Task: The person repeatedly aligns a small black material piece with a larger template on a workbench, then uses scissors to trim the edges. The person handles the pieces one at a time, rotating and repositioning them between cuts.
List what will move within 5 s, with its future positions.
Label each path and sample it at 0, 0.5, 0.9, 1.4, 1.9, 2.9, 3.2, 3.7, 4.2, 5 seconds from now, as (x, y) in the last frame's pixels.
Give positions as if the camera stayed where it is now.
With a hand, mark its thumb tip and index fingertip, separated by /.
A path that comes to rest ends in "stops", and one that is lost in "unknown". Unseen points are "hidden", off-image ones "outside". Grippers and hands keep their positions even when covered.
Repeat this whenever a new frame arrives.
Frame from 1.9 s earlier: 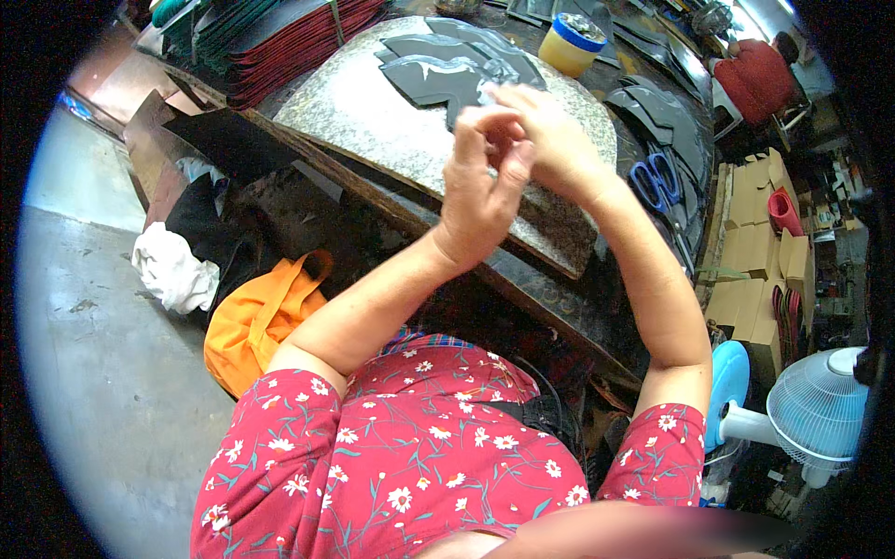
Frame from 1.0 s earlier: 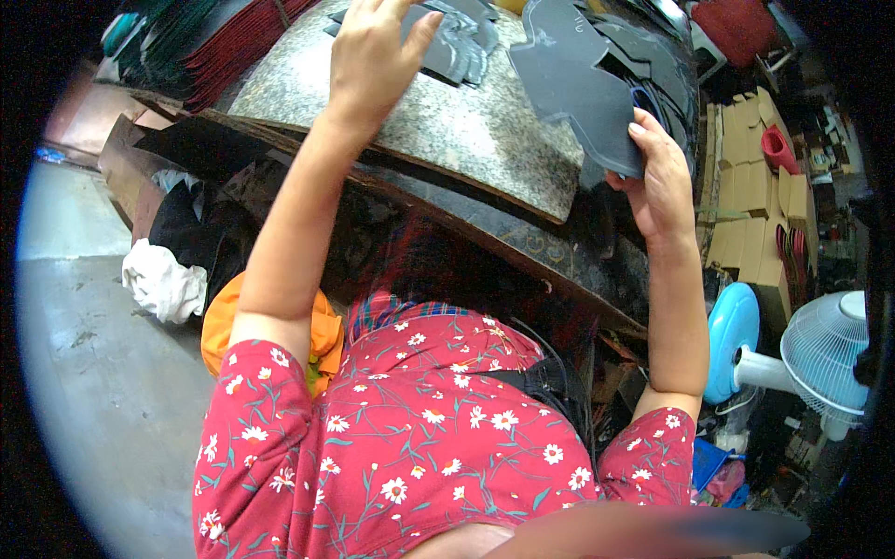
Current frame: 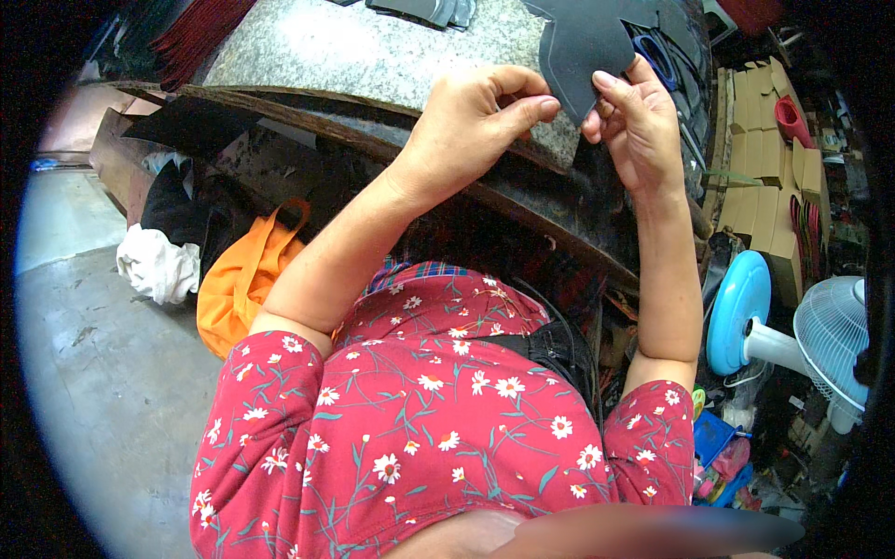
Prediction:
black leather shoe piece: (587, 49) (569, 36) (613, 137) (495, 172) (480, 175) (478, 161) (481, 160) (522, 151) (476, 163) (485, 167)
blue-handled scissors: (657, 63) (657, 63) (657, 63) (657, 63) (657, 63) (657, 63) (657, 63) (664, 93) (699, 102) (627, 133)
left hand: (550, 110)/(547, 104) (556, 235)/(580, 222) (555, 127)/(591, 112) (529, 107)/(528, 89) (533, 118)/(532, 98) (497, 125)/(498, 87) (493, 122)/(493, 89) (519, 140)/(529, 126) (510, 101)/(520, 65) (517, 113)/(519, 93)
right hand: (601, 73)/(597, 57) (606, 74)/(597, 48) (608, 90)/(579, 76) (565, 106)/(567, 95) (563, 119)/(563, 108) (568, 145)/(569, 124) (645, 190)/(656, 159) (683, 137)/(689, 124) (642, 88)/(648, 91) (586, 128)/(591, 122)

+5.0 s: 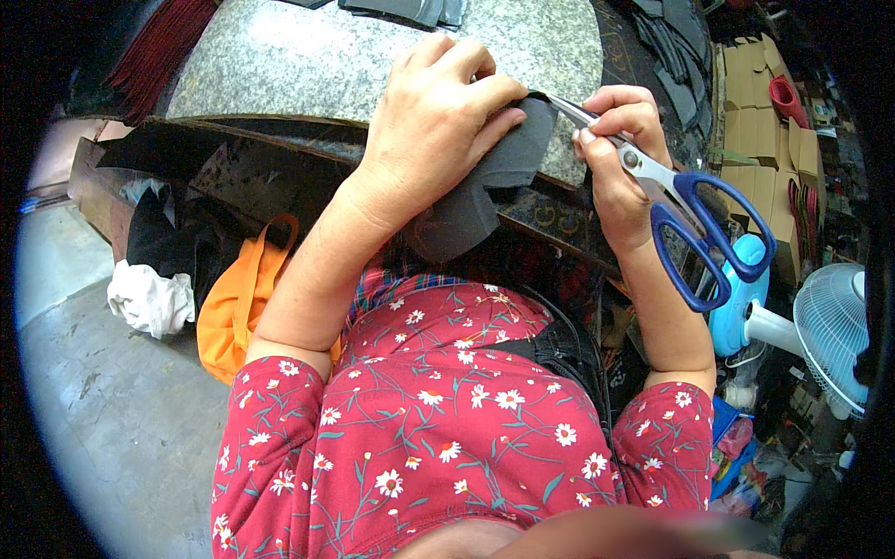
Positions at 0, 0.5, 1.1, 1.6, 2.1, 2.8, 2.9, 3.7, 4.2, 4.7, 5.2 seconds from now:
blue-handled scissors: (657, 182) (628, 206) (620, 201) (631, 195) (636, 187) (634, 187) (633, 187) (620, 189) (642, 165) (623, 184) (636, 170)
left hand: (513, 117)/(514, 95) (514, 115)/(514, 91) (503, 106)/(497, 78) (505, 119)/(502, 95) (489, 109)/(488, 80) (492, 117)/(495, 94) (494, 118)/(489, 104) (488, 113)/(478, 96) (489, 122)/(487, 105) (484, 110)/(479, 94) (489, 118)/(480, 105)
right hand: (588, 130)/(595, 126) (571, 144)/(577, 141) (560, 138)/(569, 140) (563, 134)/(570, 129) (560, 129)/(569, 125) (562, 132)/(568, 127) (560, 134)/(567, 129) (549, 137)/(558, 135) (566, 128)/(575, 118) (547, 138)/(554, 132) (554, 131)/(562, 122)

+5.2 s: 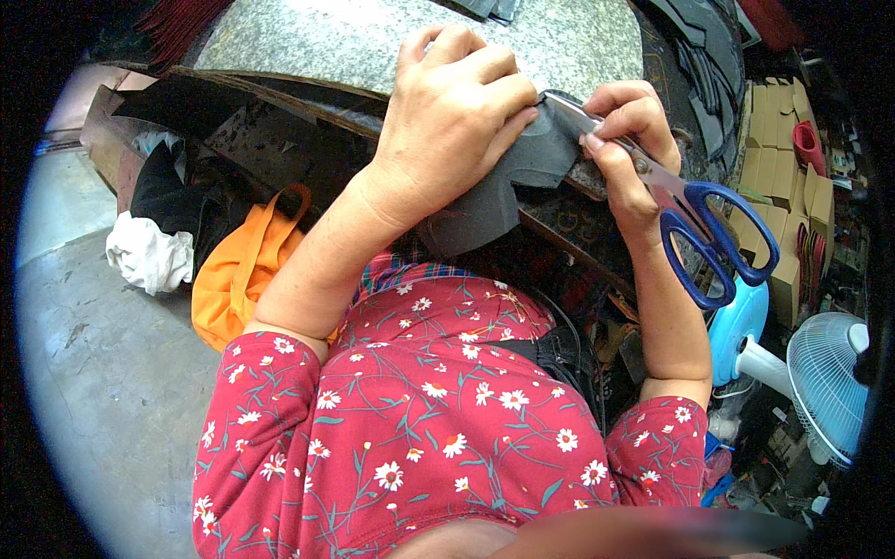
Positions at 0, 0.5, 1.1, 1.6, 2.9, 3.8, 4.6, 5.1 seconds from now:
black leather shoe piece: (503, 176) (504, 163) (558, 136) (580, 154) (584, 173) (577, 174) (572, 153) (533, 156)
blue-handled scissors: (668, 190) (754, 137) (678, 95) (703, 124) stops
left hand: (529, 116)/(523, 102) (517, 104)/(516, 90) (541, 74)/(545, 58) (503, 32)/(510, 14) (561, 111)/(554, 99) (572, 102)/(560, 91) (543, 39)/(538, 32) (563, 107)/(546, 93)
right hand: (591, 139)/(601, 132) (677, 91)/(664, 72) (697, 105)/(713, 91) (595, 134)/(580, 112) (588, 128)/(571, 105) (581, 133)/(570, 106) (597, 119)/(571, 98) (569, 113)/(568, 94)

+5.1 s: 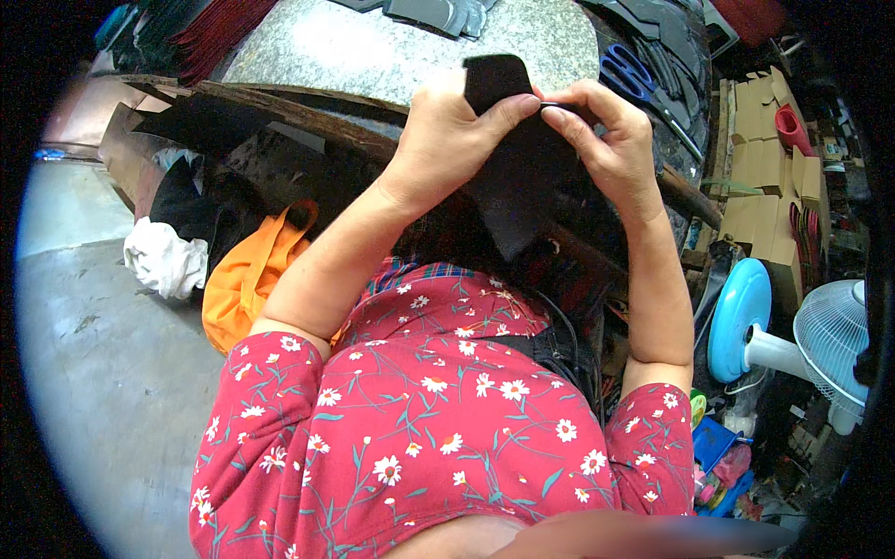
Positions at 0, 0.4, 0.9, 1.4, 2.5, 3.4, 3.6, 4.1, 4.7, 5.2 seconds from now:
black leather shoe piece: (515, 154) (518, 149) (473, 165) (483, 153) (487, 124) (486, 138) (498, 113) (580, 107) (589, 143) (599, 144)
wooden-handled hammer: (681, 190) (684, 151) (684, 113) (643, 87) (621, 98) (625, 88) (640, 121) hidden hidden hidden
left hand: (536, 106)/(522, 97) (528, 113)/(525, 72) (506, 105)/(506, 74) (514, 90)/(507, 57) (521, 68)/(524, 38) (517, 71)/(517, 44) (509, 47)/(505, 24) (503, 24)/outside (541, 122)/(551, 65) (536, 117)/(544, 94)
right hand: (544, 112)/(543, 96) (622, 129)/(608, 114) (690, 151)/(688, 126) (630, 124)/(634, 92) (632, 128)/(629, 107) (635, 115)/(641, 92) (652, 148)/(660, 121) (624, 100)/(620, 113) (662, 127)/(600, 113) (605, 126)/(589, 120)

